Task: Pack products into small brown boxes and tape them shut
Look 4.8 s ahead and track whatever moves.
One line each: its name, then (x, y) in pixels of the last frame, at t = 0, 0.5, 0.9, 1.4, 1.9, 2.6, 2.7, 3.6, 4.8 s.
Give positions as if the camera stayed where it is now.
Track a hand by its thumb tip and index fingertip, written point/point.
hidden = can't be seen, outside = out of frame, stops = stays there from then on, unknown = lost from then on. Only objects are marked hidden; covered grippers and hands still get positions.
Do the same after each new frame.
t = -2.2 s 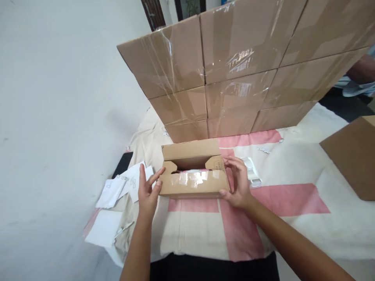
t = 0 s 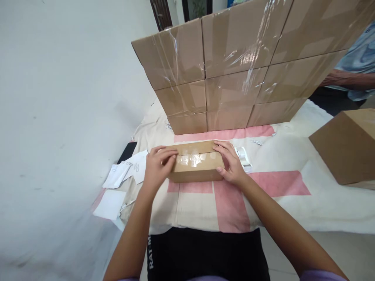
small brown box with taped top: (195, 161) (194, 160) (186, 162) stops
left hand: (177, 157)/(180, 154) (199, 173)/(196, 157) (234, 189)/(237, 170) (251, 174)/(249, 152) (253, 170)/(241, 147) (249, 171)/(242, 147) (250, 171)/(242, 147) (247, 171)/(242, 147) (243, 166)/(247, 158)
right hand: (216, 169)/(213, 148) (250, 154)/(244, 148) (259, 153)/(250, 162) (249, 152)/(245, 160) (243, 157)/(245, 160) (245, 168)/(246, 175) (245, 168)/(245, 174) unknown

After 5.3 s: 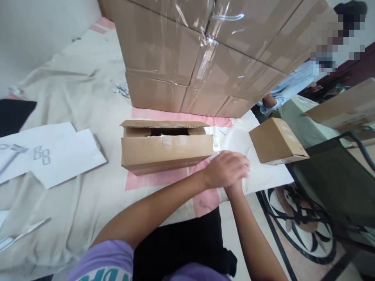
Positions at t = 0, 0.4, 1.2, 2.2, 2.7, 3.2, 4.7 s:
small brown box with taped top: (166, 148) (166, 148) (176, 139) (178, 140) (185, 138) (176, 142) (167, 135)
white sticker sheet: (69, 158) (69, 158) (69, 158) (69, 158) (69, 158) (69, 158) (87, 180)
piece of clear tape: hidden hidden (179, 135) (176, 136) (180, 134) (178, 129) (169, 125)
left hand: (249, 175)/(249, 174) (238, 138)/(235, 148) (180, 127)/(184, 101) (181, 131)/(174, 115) (185, 132)/(172, 124) (167, 113)/(168, 120) (75, 203)/(87, 191)

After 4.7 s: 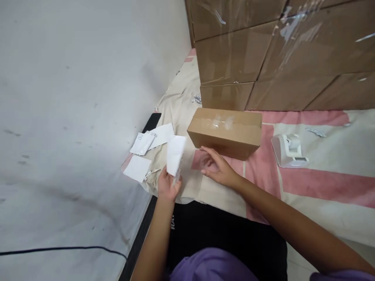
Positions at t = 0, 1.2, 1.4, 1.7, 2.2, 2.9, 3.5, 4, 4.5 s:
white sticker sheet: (175, 155) (202, 179) (202, 176) (206, 165) (208, 167) (202, 171) (199, 175) (201, 170) (157, 140)
small white label sticker: hidden hidden hidden hidden hidden hidden (180, 165) (188, 171) (193, 170)
left hand: (170, 164)/(175, 160) (185, 164)/(183, 154) (183, 160)/(184, 149) (198, 170)/(195, 155) (198, 170)/(199, 163) (189, 167)/(189, 174) (176, 161)/(184, 168) (184, 165)/(192, 167) (162, 141)/(155, 139)
right hand: (202, 170)/(201, 148) (209, 173)/(203, 172) (205, 170)/(199, 166) (208, 162)/(202, 156) (209, 161)/(206, 155) (208, 166)/(207, 159) (210, 167)/(204, 160) (206, 166)/(204, 158) (206, 164)/(206, 158)

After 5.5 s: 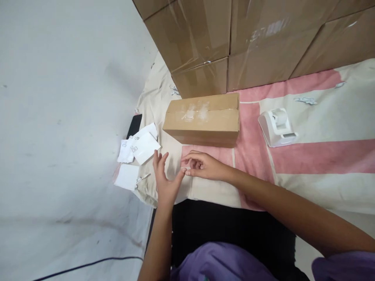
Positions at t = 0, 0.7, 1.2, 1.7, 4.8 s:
small brown box with taped top: (203, 120) (203, 120) (203, 118) (204, 117) outside
small white label sticker: (187, 167) (240, 133) (237, 127) (236, 128) hidden
left hand: (181, 167)/(166, 152) (162, 150)/(160, 144) (171, 129)/(169, 118) (179, 122)/(177, 111) unknown
right hand: (185, 173)/(181, 163) (241, 133)/(231, 134) (247, 122)/(241, 126) (244, 124)/(235, 128) unknown

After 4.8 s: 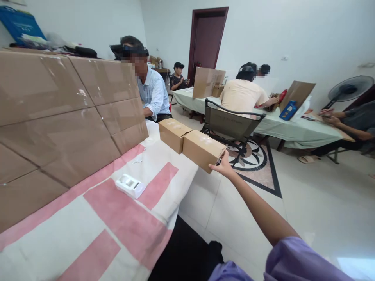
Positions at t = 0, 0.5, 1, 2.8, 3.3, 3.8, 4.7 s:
small brown box with taped top: (204, 151) (203, 151) (190, 141) (175, 132) stops
small sealed brown box: (173, 133) (174, 132) (162, 127) hidden hidden hidden hidden
right hand: (208, 166)/(221, 147) (205, 167)/(218, 148) (192, 155)/(203, 137) outside unknown

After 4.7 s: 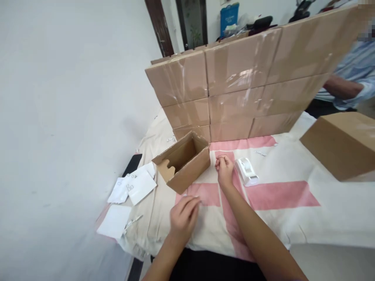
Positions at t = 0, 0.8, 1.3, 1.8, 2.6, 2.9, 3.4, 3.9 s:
small brown box with notched flaps: (183, 162) (183, 162) (189, 167) (200, 175) (197, 179) (198, 180) (192, 182) (192, 182)
purple tissue pack: hidden (177, 149) (177, 149) (177, 149) (177, 149) (177, 149) (161, 131) (208, 157)
left hand: (194, 204)/(201, 199) (165, 144)/(165, 142) (163, 169)/(165, 162) (161, 167)/(161, 165) (152, 186)/(154, 188) (160, 154)/(157, 151) (158, 138)/(162, 139) (210, 206)/(174, 171)
right hand: (219, 158)/(218, 160) (210, 158)/(211, 162) unknown

